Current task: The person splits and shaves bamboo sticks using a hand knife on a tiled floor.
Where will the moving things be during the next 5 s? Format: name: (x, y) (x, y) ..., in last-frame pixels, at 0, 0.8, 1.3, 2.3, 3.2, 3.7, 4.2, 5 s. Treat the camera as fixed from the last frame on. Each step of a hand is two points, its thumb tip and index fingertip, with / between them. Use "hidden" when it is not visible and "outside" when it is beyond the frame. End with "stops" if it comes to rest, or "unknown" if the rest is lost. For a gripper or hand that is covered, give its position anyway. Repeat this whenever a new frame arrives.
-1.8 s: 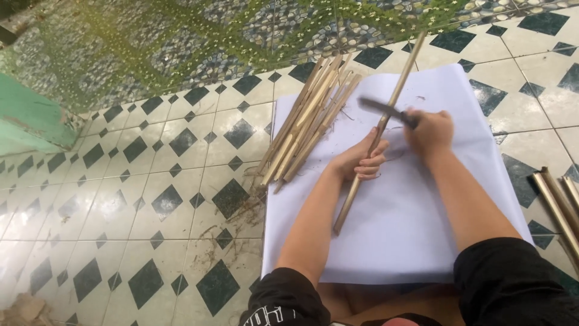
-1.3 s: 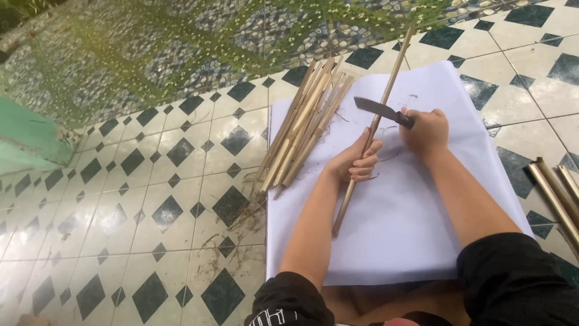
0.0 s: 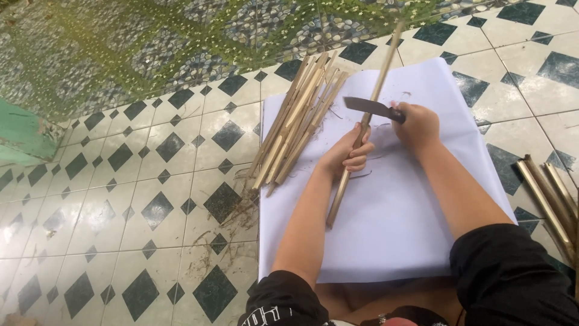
split bamboo stick: (365, 122) (366, 124) (362, 123) (364, 126) (369, 126) (363, 123) (352, 134) (349, 157)
black-handled knife: (378, 109) (378, 108) (371, 107) (373, 111) (377, 107) (374, 114) (383, 93) (360, 133)
left hand: (356, 121)/(365, 138) (358, 122)/(364, 140) (355, 120)/(364, 136) (356, 120)/(361, 140) (362, 122)/(365, 140) (355, 118)/(360, 138) (347, 132)/(357, 139) (345, 165)/(358, 162)
right hand: (397, 109)/(400, 115) (405, 105)/(404, 115) (395, 107)/(397, 117) (394, 108)/(395, 117) (394, 111)/(397, 111) (388, 119)/(389, 115) (386, 120)/(396, 107) (370, 151)/(378, 147)

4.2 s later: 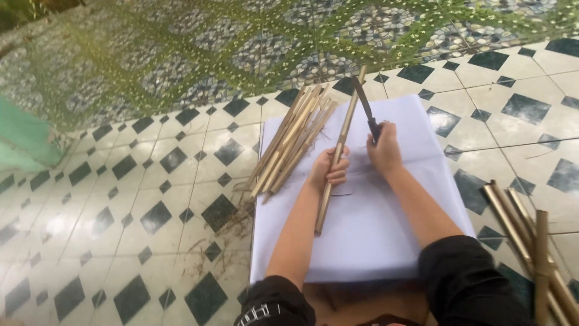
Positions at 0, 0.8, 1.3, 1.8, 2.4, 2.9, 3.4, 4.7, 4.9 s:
split bamboo stick: (340, 148) (337, 168) (340, 167) stops
black-handled knife: (368, 112) (347, 147) (345, 151) (353, 153) (356, 149) (349, 150) (347, 150) (367, 134) (368, 136)
left hand: (336, 145)/(344, 152) (333, 176)/(346, 173) (334, 173)/(339, 176) (344, 167)/(339, 182) (338, 164)/(339, 181) (337, 162)/(338, 183) (337, 162)/(338, 184) (340, 164)/(337, 185) (341, 165)/(337, 186)
right hand: (371, 137)/(379, 125) (356, 164)/(363, 161) (364, 163)/(373, 167) (374, 165)/(379, 164) (377, 165)/(383, 167) (375, 162)/(377, 161) (368, 170)/(374, 162) (377, 159)/(385, 158) (379, 158)/(389, 156)

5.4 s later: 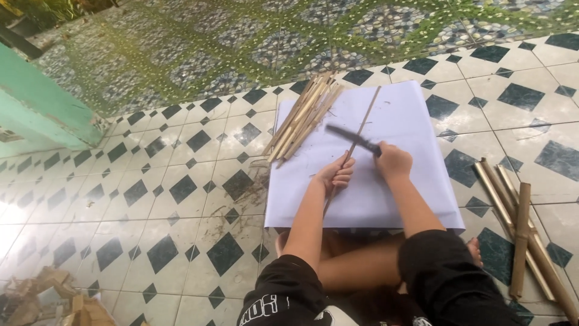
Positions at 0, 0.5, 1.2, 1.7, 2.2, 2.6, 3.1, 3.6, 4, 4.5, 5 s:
black-handled knife: (357, 139) (356, 139) (366, 127) (358, 136) (354, 145) (357, 134) (357, 139) (356, 145) (365, 128) (368, 128) (392, 115)
right hand: (380, 151)/(382, 150) (375, 156)/(383, 154) (376, 152)/(383, 151) (374, 153)/(379, 151) (373, 155)/(375, 151) (378, 151)/(378, 149) (376, 154)/(377, 149) (376, 154)/(376, 153) (380, 149)/(381, 147) (378, 147)/(382, 145) (389, 130)/(400, 128)

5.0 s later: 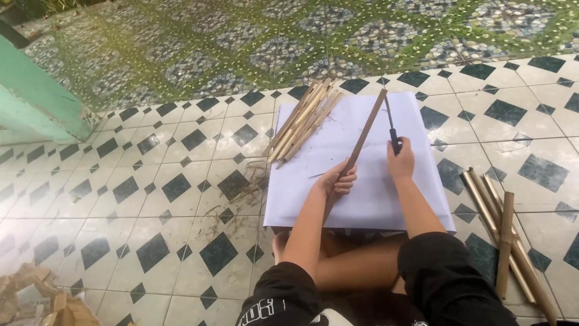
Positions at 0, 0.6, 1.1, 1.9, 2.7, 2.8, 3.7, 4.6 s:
split bamboo stick: (354, 158) (344, 168) (352, 164) stops
black-handled knife: (392, 127) (374, 143) (364, 160) (368, 158) (368, 157) (378, 144) (360, 160) (371, 145)
left hand: (348, 154)/(346, 173) (345, 164)/(352, 166) (346, 165)/(347, 177) (349, 165)/(350, 177) (347, 166)/(347, 178) (347, 165)/(348, 177) (343, 162)/(346, 174) (348, 164)/(351, 174)
right hand: (389, 142)/(399, 140) (378, 157)/(383, 153) (382, 165)/(384, 167) (390, 169)/(393, 168) (388, 171)/(389, 169) (390, 169)/(394, 172) (379, 167)/(383, 169) (382, 167)/(389, 168)

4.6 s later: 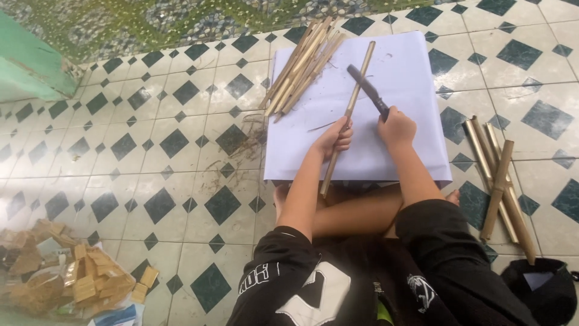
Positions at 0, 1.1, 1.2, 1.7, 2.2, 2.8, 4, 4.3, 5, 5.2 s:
black-handled knife: (372, 93) (366, 96) (358, 113) (365, 113) (379, 90) (370, 113) (383, 99) (383, 100) (384, 100) (388, 98)
right hand: (384, 117)/(391, 118) (380, 118)/(389, 116) (381, 120)/(384, 118) (390, 124)/(392, 118) (396, 112)/(402, 112) (398, 117)/(397, 115) (403, 116)/(409, 114) (403, 115)/(409, 115) (405, 116)/(408, 113) (408, 115)/(411, 112)

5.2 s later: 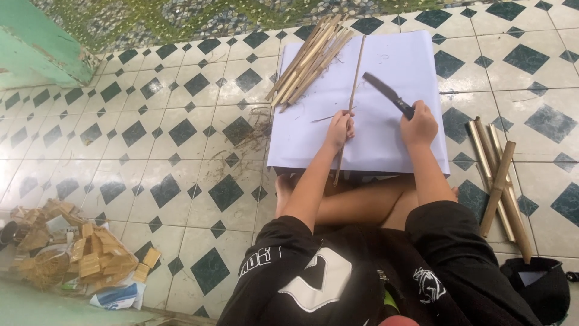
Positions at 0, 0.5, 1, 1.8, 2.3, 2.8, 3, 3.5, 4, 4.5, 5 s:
split bamboo stick: (350, 109) (351, 111) (352, 110) (353, 109) (352, 110) (353, 111) (352, 111) (352, 111) (354, 113) (362, 116) (363, 119)
black-handled knife: (392, 95) (393, 96) (394, 95) (396, 96) (396, 97) (377, 105) (392, 96) (357, 107) (359, 108) (382, 81) (379, 91)
left hand: (347, 114)/(354, 113) (353, 117)/(353, 115) (355, 114)/(353, 116) (356, 115)/(353, 118) (356, 116)/(353, 119) (355, 117)/(352, 118) (356, 117)/(354, 118) (355, 117)/(352, 116) (355, 118)/(354, 111) (362, 122)/(360, 123) (363, 125)/(360, 125)
right hand: (411, 113)/(414, 110) (412, 114)/(414, 111) (412, 113)/(415, 111) (414, 114)/(416, 112) (414, 114)/(416, 113) (397, 121)/(401, 115) (405, 120)/(409, 116) (378, 115)/(387, 115) (375, 114)/(390, 119) (397, 94)/(411, 98) (393, 103)/(409, 107)

